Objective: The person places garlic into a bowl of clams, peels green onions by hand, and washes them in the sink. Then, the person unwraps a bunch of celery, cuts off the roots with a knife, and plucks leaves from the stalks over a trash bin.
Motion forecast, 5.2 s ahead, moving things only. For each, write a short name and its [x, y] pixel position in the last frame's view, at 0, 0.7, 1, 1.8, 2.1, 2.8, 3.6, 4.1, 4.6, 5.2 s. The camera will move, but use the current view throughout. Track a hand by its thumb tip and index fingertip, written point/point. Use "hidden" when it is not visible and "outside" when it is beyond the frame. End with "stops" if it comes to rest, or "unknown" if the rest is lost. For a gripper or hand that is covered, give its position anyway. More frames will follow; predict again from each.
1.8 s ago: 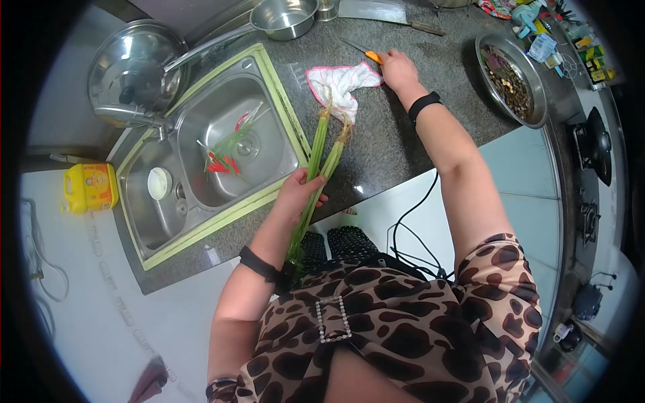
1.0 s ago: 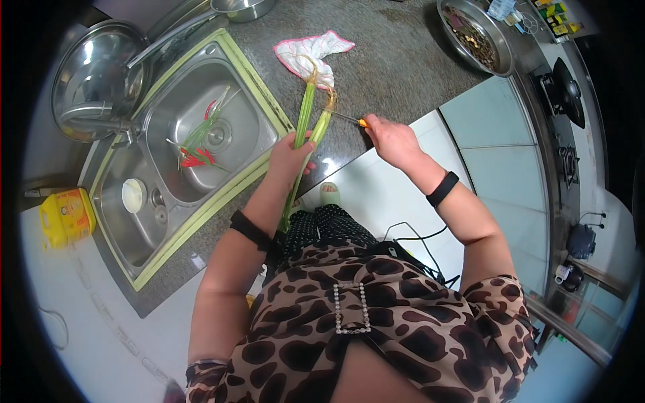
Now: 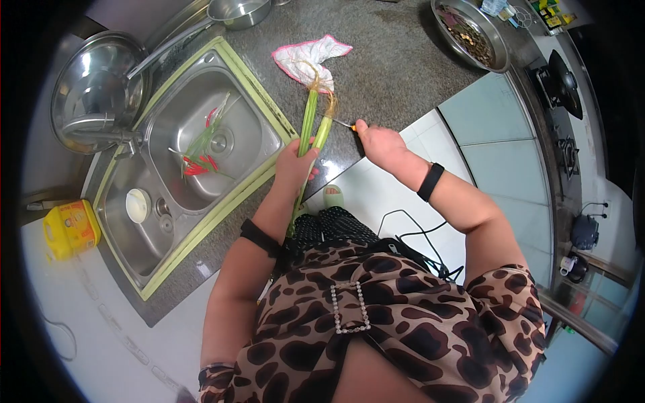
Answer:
orange-handled knife: [353, 127] [374, 129] [364, 136] [359, 136] [358, 137] [349, 134] [346, 137] [375, 34] [338, 28] [338, 28]
bunch of celery: [305, 169] [303, 194] [306, 200] [297, 198] [296, 198] [294, 193] [287, 196] [273, 191] [259, 208] [228, 254]
celery root ends: [324, 95] [329, 102] [343, 109] [342, 110] [342, 110] [341, 108] [340, 109] [340, 109] [340, 109] [302, 137]
left hand: [317, 150]/[314, 142] [318, 164]/[319, 170] [318, 164]/[323, 185] [312, 170]/[308, 171] [311, 169]/[308, 172] [309, 167]/[308, 170] [299, 171]/[299, 173] [282, 167]/[285, 170] [261, 178]/[266, 179] [213, 228]/[224, 221]
right hand: [364, 134]/[367, 132] [381, 140]/[389, 138] [372, 146]/[378, 143] [370, 147]/[374, 143] [368, 147]/[373, 143] [365, 146]/[363, 140] [359, 148]/[360, 143] [387, 46]/[383, 38] [343, 65]/[331, 57] [301, 145]/[292, 137]

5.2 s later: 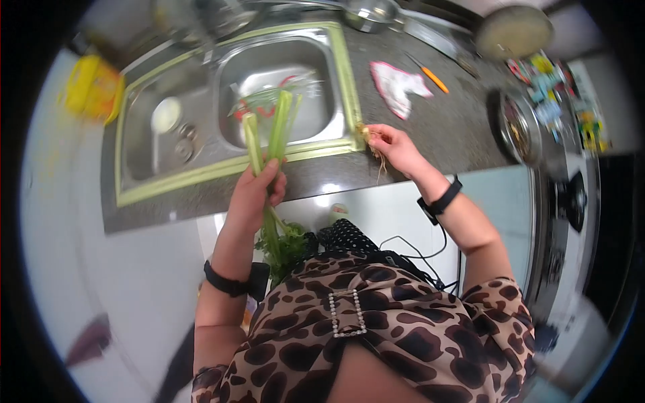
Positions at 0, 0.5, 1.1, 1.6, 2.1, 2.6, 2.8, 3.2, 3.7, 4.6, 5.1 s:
bunch of celery: [266, 191] [303, 387] outside outside outside [430, 374] [431, 377] [430, 390] outside [441, 399] [436, 400]
celery root ends: [369, 138] [274, 296] [369, 356] [398, 357] hidden hidden hidden hidden hidden hidden hidden
left hand: [271, 159]/[281, 161] [272, 392]/[266, 379] outside outside outside [417, 393]/[402, 386] [420, 394]/[406, 388] outside/[407, 401] outside outside outside
right hand: [369, 143]/[363, 133] [288, 298]/[271, 294] [375, 354]/[367, 356] [380, 362]/[376, 364] outside [405, 402]/[400, 399] [409, 401]/[404, 397] outside outside outside outside

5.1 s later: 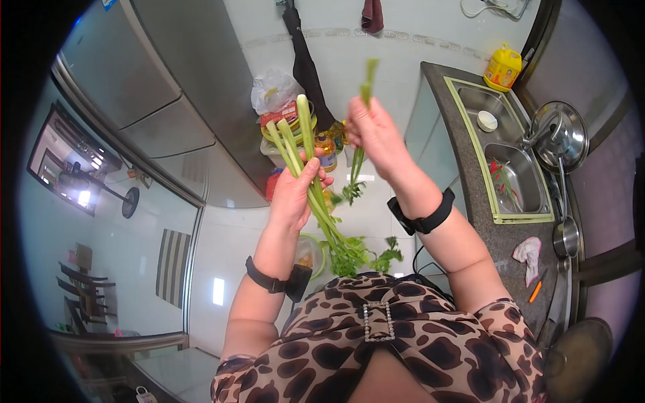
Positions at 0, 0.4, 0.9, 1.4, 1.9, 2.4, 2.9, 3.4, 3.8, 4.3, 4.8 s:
bunch of celery: [314, 191] [319, 193] [321, 190] [325, 192] [327, 194] [325, 195] [324, 193] [321, 193] [322, 194] [303, 188] [269, 188]
left hand: [316, 161]/[319, 153] [315, 159]/[322, 156] [316, 155]/[330, 153] [322, 157]/[335, 152] [324, 156]/[334, 154] [319, 155]/[328, 155] [312, 154]/[328, 149] [311, 151]/[325, 133] [310, 150]/[323, 137] [302, 150]/[306, 143] [282, 164]/[288, 162]
right hand: [351, 102]/[347, 117] [315, 145]/[319, 139] [319, 123]/[317, 133] [325, 121]/[324, 130] [328, 127]/[328, 132] [327, 146]/[325, 139] [325, 144]/[321, 137] [322, 146]/[316, 142] [319, 137]/[313, 135] [326, 132]/[326, 128] [369, 122]/[364, 116]

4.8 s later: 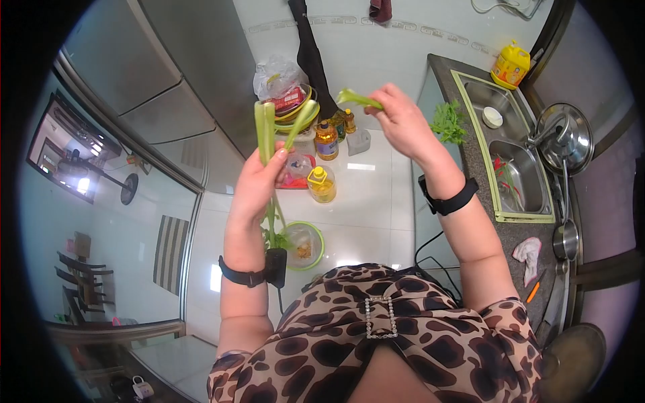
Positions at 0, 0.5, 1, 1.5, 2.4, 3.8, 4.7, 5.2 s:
bunch of celery: [270, 176] [320, 183] [331, 182] [308, 185] [332, 167] [250, 172] [254, 169] [257, 170]
left hand: [284, 152]/[291, 150] [326, 151]/[337, 149] [330, 148]/[334, 135] [291, 134]/[309, 123] [317, 118]/[335, 121] [179, 148]/[193, 147] [187, 137]/[201, 135] [192, 134]/[208, 134]
right hand: [377, 111]/[371, 105] [324, 126]/[324, 138] [314, 132]/[321, 129] [353, 96]/[352, 106] [292, 101]/[311, 93] [320, 169]/[318, 164] [349, 145]/[339, 146] [325, 165]/[326, 159]

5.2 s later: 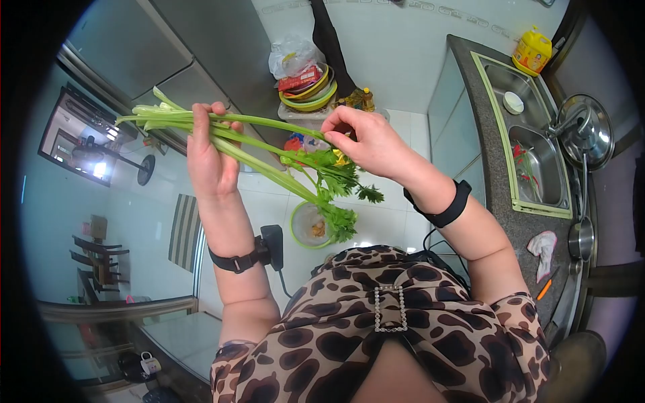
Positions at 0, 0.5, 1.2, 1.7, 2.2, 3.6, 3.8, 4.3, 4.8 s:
bunch of celery: [257, 143] [244, 148] [242, 156] [255, 159] [241, 164] [259, 164] [257, 166] [244, 170] [244, 171]
left hand: [192, 110]/[208, 109] [191, 113]/[206, 112] [150, 139]/[164, 133] [159, 143]/[168, 139] [155, 143]/[168, 140] [170, 142]/[183, 134] [164, 145]/[180, 141] [129, 163]/[142, 158] [124, 168]/[139, 163]
right hand: [329, 138]/[330, 132] [331, 140]/[328, 136] [369, 109]/[363, 113] [331, 139]/[331, 119] [343, 135]/[343, 127] [362, 124]/[351, 121] [359, 118]/[345, 116] [360, 138]/[355, 126] [360, 140]/[353, 135]

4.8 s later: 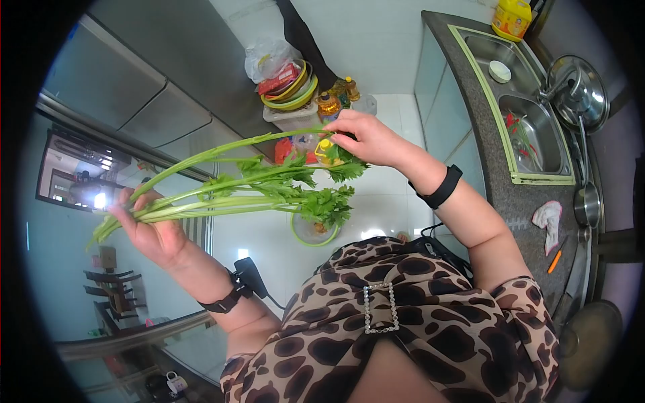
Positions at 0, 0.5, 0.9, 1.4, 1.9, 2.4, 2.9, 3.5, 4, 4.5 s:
bunch of celery: [220, 191] [216, 196] [219, 199] [212, 195] [209, 199] [201, 197] [201, 200] [188, 206] [194, 205] [193, 196]
left hand: [110, 210]/[123, 203] [109, 213]/[120, 206] [108, 216]/[117, 211] [103, 229]/[111, 223] [108, 230]/[115, 226] [106, 234]/[114, 230] [107, 240]/[114, 234] [105, 234]/[115, 225] stops
right hand: [336, 137]/[328, 133] [339, 138]/[332, 136] [346, 130]/[336, 134] [350, 156]/[349, 156] [353, 124]/[344, 128] [318, 151]/[311, 150] [311, 163]/[306, 152] [326, 168]/[312, 169] [329, 162]/[324, 167] [327, 171]/[332, 182]

